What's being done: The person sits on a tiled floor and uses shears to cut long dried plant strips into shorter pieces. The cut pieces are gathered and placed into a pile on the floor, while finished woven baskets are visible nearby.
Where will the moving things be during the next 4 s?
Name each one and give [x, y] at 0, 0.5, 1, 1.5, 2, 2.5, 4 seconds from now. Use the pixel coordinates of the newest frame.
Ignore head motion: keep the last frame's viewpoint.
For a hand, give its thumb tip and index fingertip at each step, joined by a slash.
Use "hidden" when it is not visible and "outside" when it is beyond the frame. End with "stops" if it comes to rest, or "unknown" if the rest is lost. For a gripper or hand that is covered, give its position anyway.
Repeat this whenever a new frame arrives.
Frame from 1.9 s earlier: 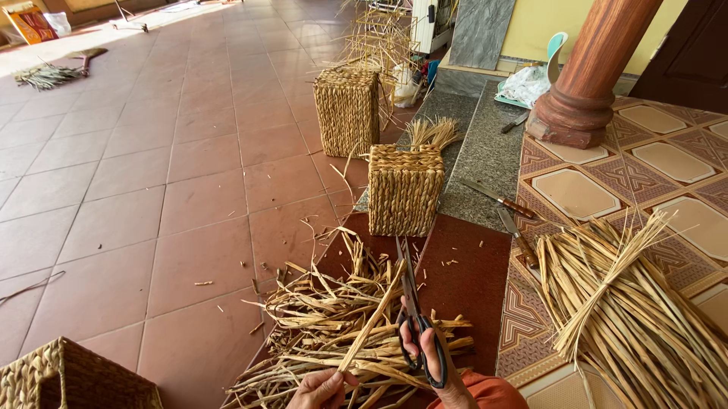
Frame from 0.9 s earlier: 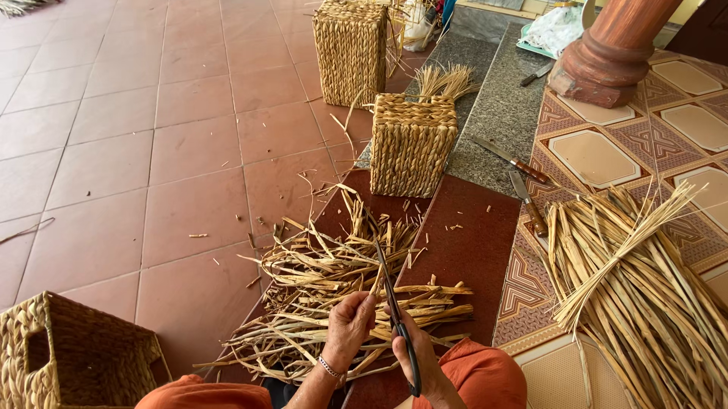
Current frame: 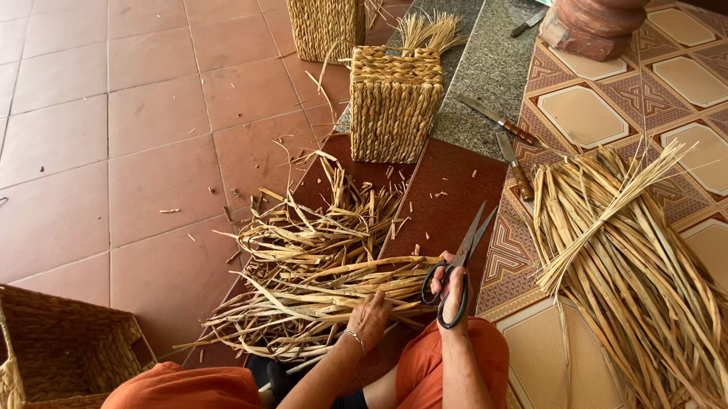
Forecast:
black-handled shears: [458, 264] [380, 284] [379, 286] [390, 281] [468, 268] [431, 269] [449, 273]
bunch of dried plant strips: [370, 298] [338, 265] [343, 269] [347, 273] [377, 294] [350, 266] [386, 267]
left hand: [385, 310]/[390, 301] [352, 263]/[357, 264] [359, 274]/[358, 276] [358, 274]/[357, 277] [387, 300]/[386, 294] [369, 264]/[369, 260] [397, 264]/[394, 259]
right hand: [462, 269]/[445, 256] [395, 293]/[379, 279] [386, 298]/[370, 283] [394, 288]/[377, 288] [486, 264]/[458, 256] [439, 275]/[423, 259] [451, 274]/[436, 263]

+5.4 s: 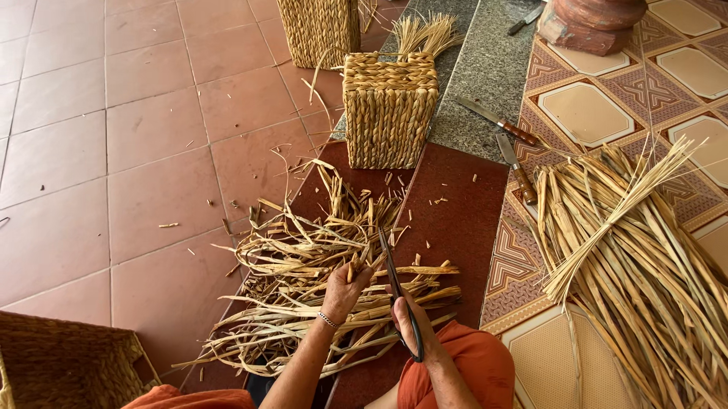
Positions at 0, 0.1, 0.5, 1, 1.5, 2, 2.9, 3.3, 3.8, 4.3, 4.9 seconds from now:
black-handled shears: [397, 291] [396, 292] [417, 288] [413, 297] [390, 291] [394, 296] [474, 296] [404, 269] [348, 265] [351, 270] [403, 263]
bunch of dried plant strips: [355, 275] [354, 275] [311, 262] [342, 292] [346, 270] [358, 277] [394, 269] [346, 248] [304, 270] [311, 276] [301, 276]
left hand: [369, 270]/[369, 273] [370, 271]/[370, 275] [329, 252]/[330, 240] [356, 290]/[353, 286] [365, 262]/[365, 266] [375, 271]/[376, 277] [415, 265]/[418, 249] [368, 236]/[369, 231] [320, 245]/[324, 242] [329, 256]/[332, 258] [320, 250]/[325, 248]
right hand: [400, 297]/[387, 288] [399, 298]/[387, 295] [422, 282]/[401, 294] [416, 282]/[399, 299] [395, 295]/[383, 293] [395, 298]/[389, 308] [485, 298]/[460, 282] [405, 276]/[395, 263] [350, 275]/[344, 262] [355, 285]/[349, 275] [389, 268]/[396, 250]

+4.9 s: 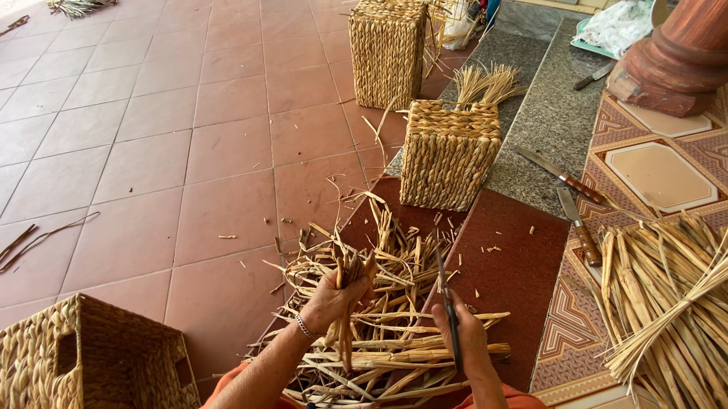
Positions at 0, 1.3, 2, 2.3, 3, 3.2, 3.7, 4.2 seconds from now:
black-handled shears: [448, 307] [478, 310] [478, 323] [478, 323] [478, 323] [478, 323] [474, 314] [462, 315]
bunch of dried plant strips: [346, 304] [298, 252] [279, 274] [251, 268] [382, 290] [356, 267] [340, 266] [330, 262]
left hand: [367, 281]/[372, 279] [321, 246]/[327, 236] [255, 241]/[265, 235] [189, 230]/[202, 226] [381, 306]/[385, 282] [370, 280]/[370, 271] [355, 258]/[362, 262] [350, 261]/[349, 262]
right hand: [434, 310]/[441, 292] [468, 318]/[490, 306] [332, 324]/[335, 295] [364, 288]/[366, 283] [404, 264]/[405, 267] [477, 261]/[494, 247] [477, 338]/[490, 312] [466, 325]/[452, 307]

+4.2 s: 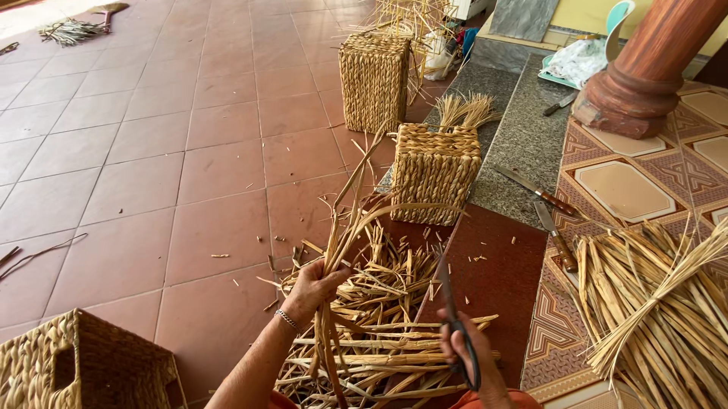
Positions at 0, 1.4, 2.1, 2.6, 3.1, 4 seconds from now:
black-handled shears: [454, 320] [411, 305] [428, 300] [454, 274] [472, 277] [459, 297]
bunch of dried plant strips: [328, 273] [336, 279] [339, 276] [335, 283] [322, 275] [293, 271]
left hand: [347, 271]/[346, 273] [354, 290]/[348, 284] [348, 290]/[343, 283] [340, 301]/[333, 298] [327, 291]/[330, 283] [312, 284]/[311, 267]
right hand: [458, 331]/[444, 316] [408, 319]/[400, 301] [425, 313]/[420, 296] [467, 291]/[441, 283] [473, 291]/[454, 274] [454, 296]/[442, 296]

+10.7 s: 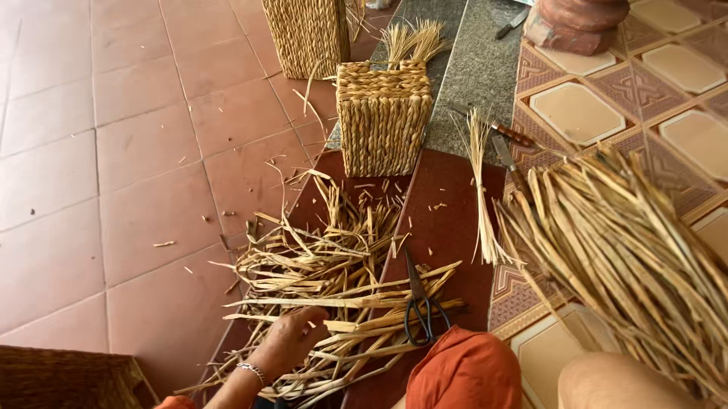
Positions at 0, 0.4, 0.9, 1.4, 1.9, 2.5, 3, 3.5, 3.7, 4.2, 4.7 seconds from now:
black-handled shears: [419, 298] [419, 298] [419, 298] [419, 286] [412, 244] [415, 254] [428, 254] [401, 267] [400, 265] [367, 277] [368, 284]
small bunch of dried plant strips: hidden hidden [349, 298] [353, 308] [311, 280] [352, 318] [351, 326] [347, 313] [324, 287] [318, 284] [322, 289]
left hand: [325, 328]/[325, 317] [328, 329]/[329, 319] [374, 289]/[370, 275] [358, 304]/[358, 299] [316, 285]/[322, 295] [342, 341]/[348, 341] [336, 348]/[341, 347] [351, 316]/[356, 310] [330, 295]/[323, 281] [323, 288]/[323, 291] [329, 293]/[331, 297]

